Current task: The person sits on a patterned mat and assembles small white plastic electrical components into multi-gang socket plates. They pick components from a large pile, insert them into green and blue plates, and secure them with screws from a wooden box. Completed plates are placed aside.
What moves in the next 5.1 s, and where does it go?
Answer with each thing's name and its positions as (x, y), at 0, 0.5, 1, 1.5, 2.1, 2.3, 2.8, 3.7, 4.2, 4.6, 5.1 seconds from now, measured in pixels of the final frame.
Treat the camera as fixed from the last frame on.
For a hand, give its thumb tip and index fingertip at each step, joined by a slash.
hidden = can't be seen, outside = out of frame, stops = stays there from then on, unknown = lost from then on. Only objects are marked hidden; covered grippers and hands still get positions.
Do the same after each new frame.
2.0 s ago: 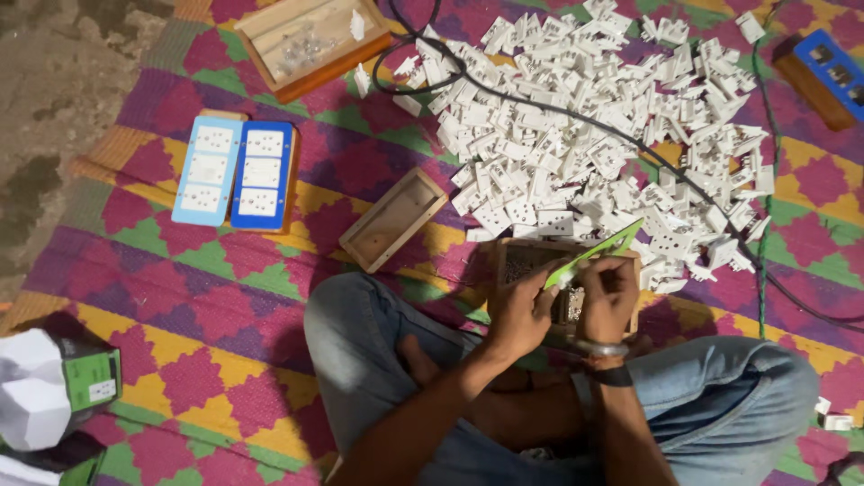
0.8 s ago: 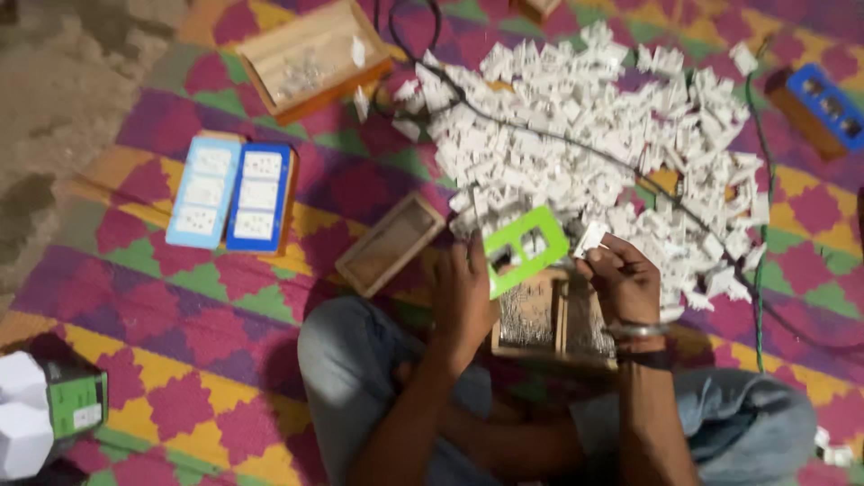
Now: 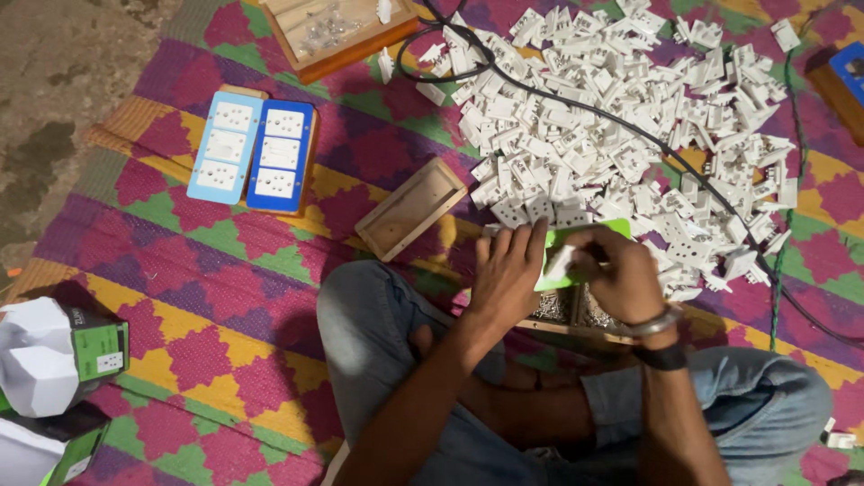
green socket plate: (570, 254) (556, 252) (542, 252) (545, 258) (555, 256) (562, 267) (555, 268) (544, 259) (543, 266) stops
white plastic switch: (558, 263) (541, 257) (533, 259) (542, 260) (545, 259) (555, 269) (547, 271) (536, 262) (536, 269) stops
white plastic switch: hidden hidden hidden (586, 194) (580, 270) (579, 279) (561, 264) (552, 258) (551, 263) stops
left hand: (525, 285)/(540, 216) (521, 292)/(529, 226) (519, 290)/(518, 225) (514, 295)/(524, 227) (521, 289)/(532, 224) (523, 297)/(541, 233) (525, 294)/(532, 231) (512, 289)/(522, 229) (515, 298)/(523, 234) (524, 293)/(521, 234) (515, 302)/(522, 236)
right hand: (578, 255)/(573, 236) (546, 270)/(553, 253) (562, 255)/(562, 244) (602, 190)/(613, 188) (599, 274)/(603, 256) (594, 266)/(583, 246) (585, 279)/(583, 268) (585, 288)/(575, 276) (562, 285)/(565, 280) (562, 276)/(569, 279) (560, 285)/(563, 280)

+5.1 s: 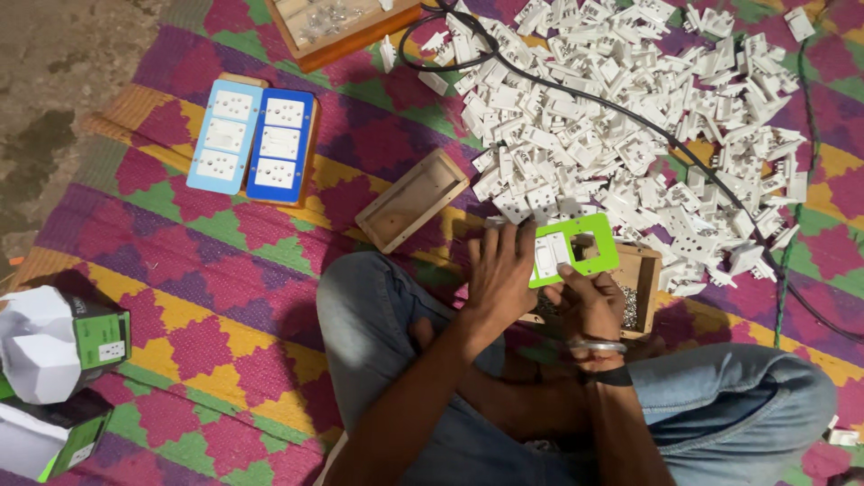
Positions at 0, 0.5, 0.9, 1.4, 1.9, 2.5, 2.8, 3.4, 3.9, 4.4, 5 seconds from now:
green socket plate: (555, 254) (554, 249) (556, 255) (549, 239) (544, 238) (553, 246) (554, 245) (548, 243) (541, 235) (549, 248) (562, 263)
white plastic switch: (545, 257) (546, 258) (551, 260) (539, 244) (536, 243) (546, 250) (545, 249) (539, 246) (532, 237) (542, 250) (557, 265)
white plastic switch: (559, 251) (558, 248) (563, 252) (553, 238) (550, 236) (559, 245) (558, 243) (553, 241) (545, 233) (556, 246) (571, 263)
left hand: (525, 285)/(534, 221) (526, 283)/(548, 227) (538, 288)/(544, 232) (519, 269)/(530, 214) (520, 273)/(530, 214) (531, 285)/(540, 226) (535, 282)/(537, 223) (522, 276)/(523, 210) (519, 259)/(518, 207) (520, 275)/(535, 215) (525, 276)/(555, 230)
right hand: (569, 269)/(572, 264) (567, 266)/(562, 270) (571, 266)/(573, 263) (530, 295)/(533, 281) (549, 281)/(551, 280) (555, 268)/(565, 271) (552, 264)/(563, 269) (564, 262)/(561, 267) (522, 294)/(525, 276) (577, 263)/(575, 253) (578, 253)/(588, 233)

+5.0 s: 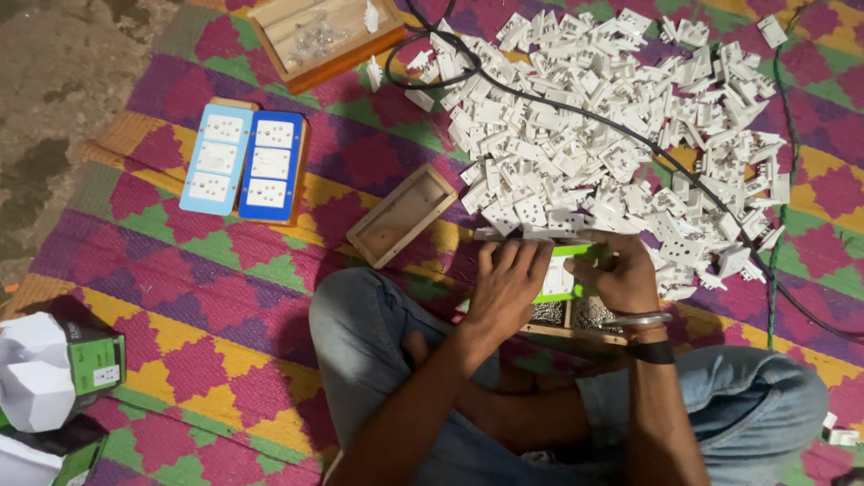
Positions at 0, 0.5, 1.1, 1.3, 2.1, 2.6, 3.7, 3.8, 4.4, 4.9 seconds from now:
green socket plate: (556, 274) (554, 274) (537, 245) (539, 244) (545, 258) (545, 265) (581, 278) (575, 275) (542, 230) (554, 238)
white plastic switch: (551, 277) (548, 276) (529, 248) (532, 248) (543, 265) hidden (572, 288) (566, 280) (537, 236) (549, 244)
white plastic switch: (564, 274) (563, 273) (542, 243) (546, 243) hidden hidden (585, 275) (579, 267) (546, 225) (559, 233)
left hand: (520, 289)/(546, 241) (519, 292)/(544, 242) (513, 269)/(511, 215) (513, 269)/(515, 216) (516, 278)/(533, 227) (516, 275)/(536, 230) (575, 329)/(600, 275) (564, 312)/(589, 261) (511, 253)/(537, 234) (512, 258)/(541, 245)
right hand: (572, 264)/(580, 243) (570, 260)/(577, 246) (532, 297)/(532, 284) (529, 305)/(535, 284) (557, 249)/(555, 245) (558, 248)/(560, 243) (631, 242)/(618, 229) (629, 226)/(617, 214) (585, 285)/(585, 280) (574, 288)/(576, 285)

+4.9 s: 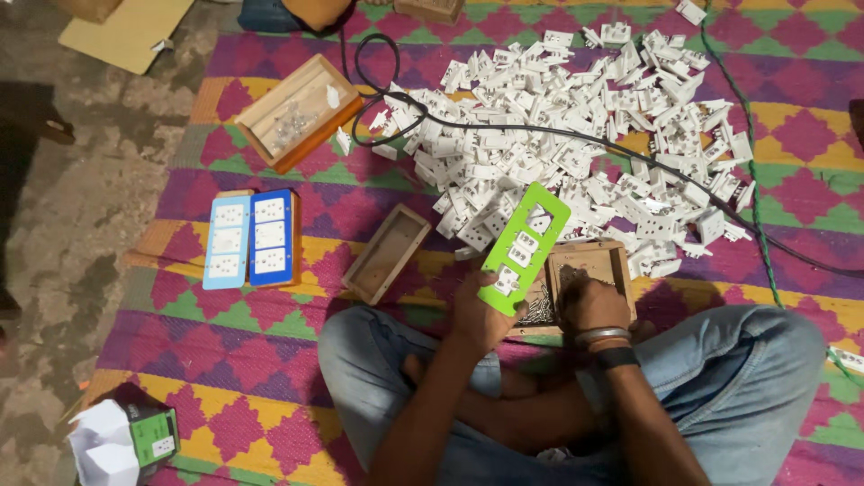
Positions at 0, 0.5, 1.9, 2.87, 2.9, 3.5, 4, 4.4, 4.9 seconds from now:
green socket plate: (524, 248) (532, 270) (537, 263) (538, 262) (538, 262) (540, 263) (534, 265) (538, 265) (509, 246)
white plastic switch: (520, 255) (529, 276) (534, 271) (535, 269) (535, 269) (537, 272) (533, 269) (535, 269) (508, 250)
white plastic switch: (527, 243) (535, 265) (541, 259) (541, 258) (541, 258) (543, 259) (539, 257) (541, 258) (512, 238)
left hand: (488, 275)/(515, 257) (505, 295)/(526, 278) (515, 294)/(530, 272) (515, 290)/(532, 278) (514, 289)/(532, 277) (518, 295)/(531, 274) (511, 285)/(533, 278) (513, 282)/(533, 274) (486, 267)/(508, 253)
right hand: (565, 292)/(568, 289) (554, 273)/(548, 271) (550, 268)/(558, 265) (568, 261)/(568, 269) (566, 263)/(568, 265) (554, 270)/(561, 266) (558, 254)/(556, 271) (555, 249)/(561, 264) (550, 259)/(534, 252)

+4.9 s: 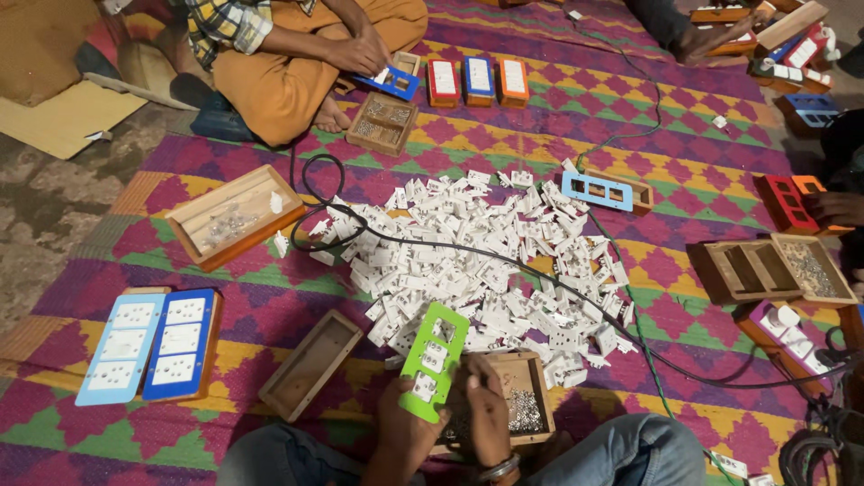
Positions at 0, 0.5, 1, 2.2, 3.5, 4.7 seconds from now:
green socket plate: (433, 359) (424, 354) (445, 360) (463, 370) stops
white plastic switch: (432, 363) (423, 358) (443, 366) (461, 377) stops
white plastic switch: (436, 351) (427, 348) (449, 354) (466, 366) stops
left hand: (410, 380)/(432, 366) (402, 370)/(425, 354) (417, 375)/(439, 364) (441, 395)/(443, 369) (440, 394)/(446, 367) (444, 394)/(450, 369)
right hand: (472, 373)/(456, 365) (467, 378)/(450, 387) (487, 399)/(497, 400) (480, 387)/(474, 389) (475, 381)/(475, 395) (472, 386)/(482, 392)

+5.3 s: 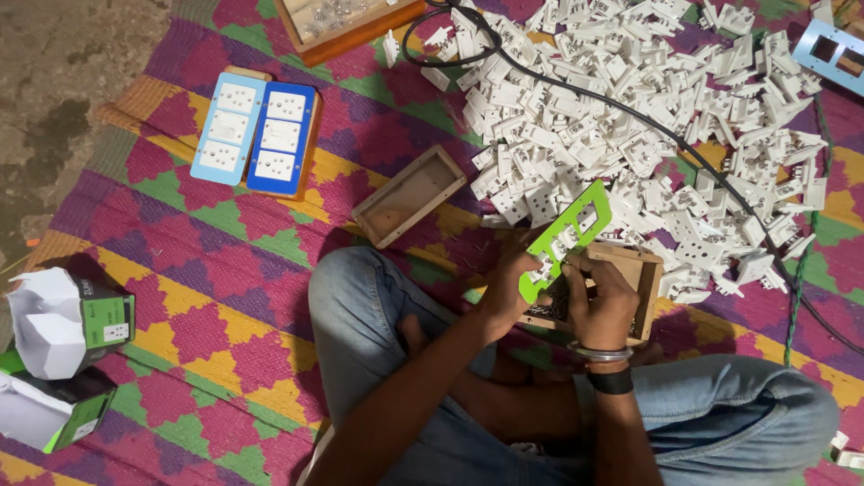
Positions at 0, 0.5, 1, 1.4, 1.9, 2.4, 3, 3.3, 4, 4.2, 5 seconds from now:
green socket plate: (564, 242) (566, 241) (563, 239) (565, 241) (569, 245) (545, 228) (561, 229) (566, 234) (560, 238) (565, 241) (579, 265)
white plastic switch: (559, 247) (561, 248) (557, 245) (561, 246) (563, 251) (540, 232) (558, 234) (561, 241) (557, 242) (561, 246) (575, 269)
white plastic switch: (568, 236) (570, 237) (567, 234) (569, 235) (572, 240) (549, 221) (567, 223) (570, 230) (566, 231) (571, 235) (585, 262)
left hand: (535, 262)/(544, 233) (537, 260)/(551, 239) (535, 260)/(548, 234) (538, 262)/(552, 233) (537, 261)/(554, 250) (511, 245)/(537, 235) (529, 249)/(547, 238) (535, 256)/(555, 248) (536, 250)/(555, 240) (542, 260)/(560, 243) (558, 284)/(580, 245)
right hand: (570, 266)/(575, 258) (571, 265)/(577, 258) (578, 264)/(583, 256) (570, 265)/(575, 256) (580, 251)/(575, 277) (586, 276)/(581, 239) (584, 292)/(604, 290) (578, 293)/(591, 293) (589, 282)/(610, 281) (597, 271)/(600, 265) (601, 262)/(601, 253)

